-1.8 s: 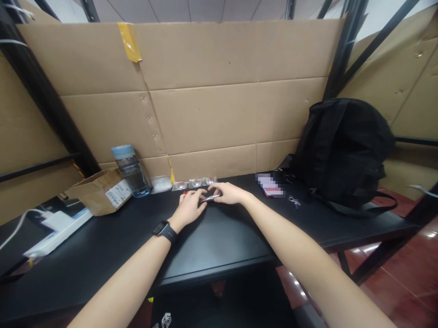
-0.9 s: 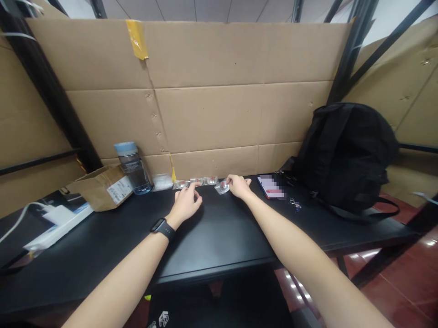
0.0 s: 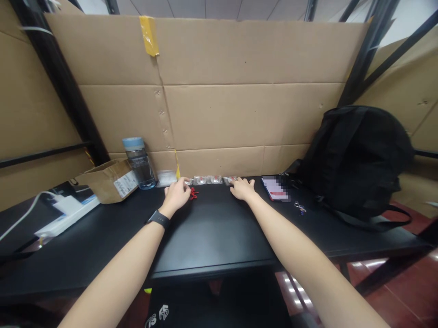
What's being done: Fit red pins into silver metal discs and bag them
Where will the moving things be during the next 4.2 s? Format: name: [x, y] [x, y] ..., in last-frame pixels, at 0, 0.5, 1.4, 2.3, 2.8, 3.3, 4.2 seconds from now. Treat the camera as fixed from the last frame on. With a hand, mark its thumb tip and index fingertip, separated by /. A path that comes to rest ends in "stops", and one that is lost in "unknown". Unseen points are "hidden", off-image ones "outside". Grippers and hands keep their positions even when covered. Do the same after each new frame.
silver metal disc: hidden hidden [238, 190] [239, 187] [240, 192] [240, 193] [215, 188]
red pin: hidden hidden hidden [205, 200] [204, 199] [204, 198] [210, 189]
left hand: [187, 188]/[190, 182] [185, 196]/[192, 192] [195, 196]/[194, 199] [203, 200]/[203, 200] [204, 196]/[204, 200] [202, 198]/[203, 199] [209, 189]/[210, 191]
right hand: [231, 187]/[230, 184] [230, 187]/[230, 181] [240, 195]/[235, 187] [238, 194]/[236, 190] [240, 197]/[238, 190] [241, 196]/[239, 188] [215, 197]/[218, 185]

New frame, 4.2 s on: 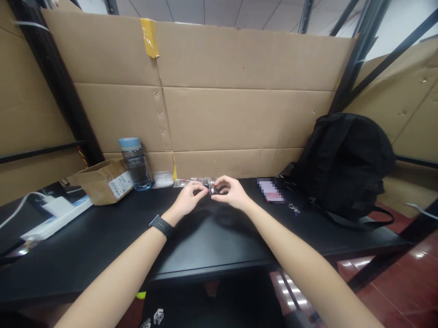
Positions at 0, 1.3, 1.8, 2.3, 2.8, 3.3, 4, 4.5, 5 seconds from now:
silver metal disc: [213, 190] hidden [212, 209] stops
silver metal disc: hidden hidden hidden hidden [236, 193] [236, 194] [237, 193] [209, 192] [204, 194]
red pin: [208, 190] hidden [214, 202] [217, 206] [217, 206] [217, 206] [217, 206] hidden hidden
red pin: hidden hidden hidden [189, 199] [189, 199] [192, 198] [196, 197] [202, 195] [201, 195]
left hand: [207, 191]/[207, 192] [215, 198]/[216, 196] [213, 201]/[214, 201] [177, 192]/[178, 191] [188, 201]/[190, 196] [191, 201]/[192, 199] [195, 198]/[195, 199] [203, 197]/[202, 196] [207, 197]/[207, 198]
right hand: [213, 198]/[216, 187] [215, 196]/[214, 200] [216, 201]/[216, 204] [230, 193]/[228, 191] [236, 197]/[233, 191] [238, 199]/[234, 192] [238, 197]/[234, 190] [212, 200]/[209, 190] [205, 202]/[205, 193]

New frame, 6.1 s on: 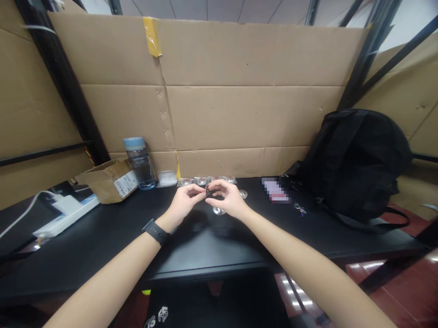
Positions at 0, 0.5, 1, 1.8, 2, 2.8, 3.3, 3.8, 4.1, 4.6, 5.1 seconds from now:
silver metal disc: [218, 210] [218, 210] [218, 210] [218, 210] [218, 210] [218, 210] [218, 210] [218, 209] [220, 209] [211, 196] [210, 200]
silver metal disc: [207, 191] [209, 192] [208, 192] [209, 198] [208, 200] hidden hidden [204, 209] [206, 204] [207, 195] [208, 199]
red pin: hidden hidden hidden hidden hidden hidden hidden hidden [222, 204] [213, 196] [214, 194]
red pin: [205, 191] hidden hidden hidden hidden hidden [208, 201] [204, 205] [203, 201] [204, 194] [207, 193]
left hand: [209, 194]/[205, 194] [208, 192]/[207, 193] [205, 192]/[207, 192] [206, 197]/[208, 200] [206, 198]/[207, 200] [206, 200]/[208, 203] [210, 205]/[210, 202] [205, 205]/[208, 207] [205, 200]/[205, 204] [207, 194]/[206, 197] [208, 196]/[207, 199]
right hand: [207, 202]/[210, 189] [209, 203]/[211, 187] [207, 201]/[211, 189] [210, 199]/[209, 203] [207, 203]/[208, 203] [212, 202]/[210, 204] [213, 202]/[213, 202] [218, 210]/[215, 206] [224, 208]/[222, 209] [211, 194]/[212, 196] [209, 197]/[207, 190]

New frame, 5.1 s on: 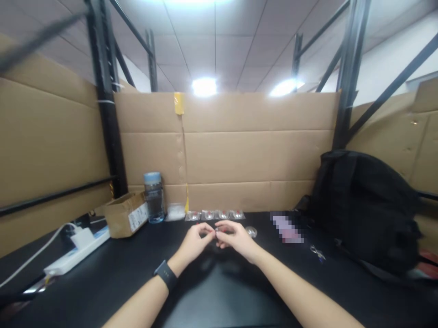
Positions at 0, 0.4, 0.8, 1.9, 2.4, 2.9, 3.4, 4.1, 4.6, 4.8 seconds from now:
silver metal disc: [218, 235] [219, 229] [225, 225] [229, 220] [239, 218] [236, 243] [236, 243] [229, 240] [227, 239] [225, 243]
silver metal disc: [216, 234] [217, 229] [224, 225] [227, 220] [237, 218] [235, 243] [234, 243] [228, 240] [226, 239] [224, 243]
red pin: [215, 226] [218, 225] [220, 224] [224, 219] [234, 219] hidden hidden hidden hidden hidden
small clear plastic bag: hidden hidden [174, 210] [181, 208] [227, 244] [227, 239] [226, 236] [224, 236] [228, 245] [226, 244]
left hand: [216, 230]/[215, 233] [214, 230]/[215, 233] [187, 223]/[187, 227] [179, 216]/[183, 207] [219, 253]/[219, 258] [225, 266]/[231, 256] [227, 271]/[234, 253] [226, 272]/[234, 254] [214, 256]/[223, 253] [212, 245]/[218, 241]
right hand: [217, 232]/[215, 224] [216, 239]/[214, 224] [224, 232]/[221, 219] [228, 228]/[226, 214] [237, 227]/[238, 217] [240, 253]/[240, 240] [241, 253]/[242, 244] [235, 243]/[232, 236] [225, 242]/[223, 233] [233, 240]/[229, 235]

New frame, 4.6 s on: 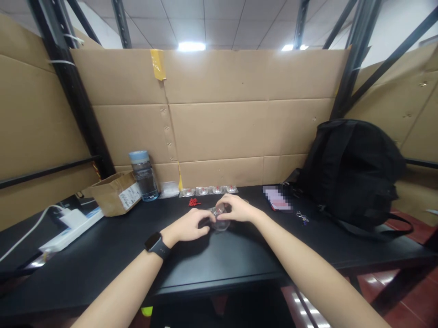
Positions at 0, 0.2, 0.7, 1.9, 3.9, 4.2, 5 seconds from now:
silver metal disc: [220, 213] [218, 216] [215, 211] [229, 192] hidden hidden hidden
silver metal disc: [219, 213] [218, 216] [214, 211] [228, 192] hidden hidden hidden
red pin: hidden hidden hidden hidden hidden [198, 202] [207, 202]
small clear plastic bag: [220, 218] [218, 217] [214, 211] [228, 193] [229, 188] stops
left hand: [208, 228]/[216, 225] [206, 219]/[212, 216] [207, 212]/[203, 215] [204, 214]/[206, 209] [199, 200]/[200, 197] [196, 201]/[197, 201] [207, 198]/[208, 201]
right hand: [218, 216]/[217, 208] [226, 213]/[223, 209] [223, 211]/[222, 204] [235, 195]/[233, 185] [223, 286]/[200, 289] [236, 197]/[231, 191] [239, 204]/[237, 198]

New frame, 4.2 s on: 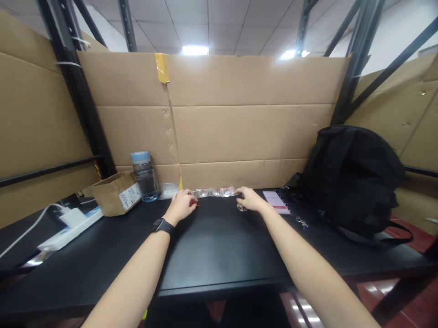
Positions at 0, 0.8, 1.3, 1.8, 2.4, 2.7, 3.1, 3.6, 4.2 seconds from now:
silver metal disc: [242, 206] [242, 205] [226, 197] [218, 196] [216, 195] [215, 195] [217, 196] [216, 198] [217, 206]
red pin: [198, 204] [207, 204] [213, 200] [214, 197] hidden hidden hidden [216, 204] [220, 203]
left hand: [196, 203]/[197, 202] [207, 200]/[208, 203] [212, 201]/[213, 202] [215, 197]/[216, 197] [214, 198]/[216, 197] [213, 198]/[215, 198] [215, 197]/[215, 197] [213, 193]/[217, 194] [213, 201]/[212, 201]
right hand: [237, 200]/[231, 194] [239, 208]/[237, 201] [223, 203]/[223, 196] [216, 204]/[217, 192] [215, 203]/[217, 193] [215, 203]/[219, 195] [218, 195]/[218, 200] [218, 198]/[219, 203] [221, 199]/[222, 202]

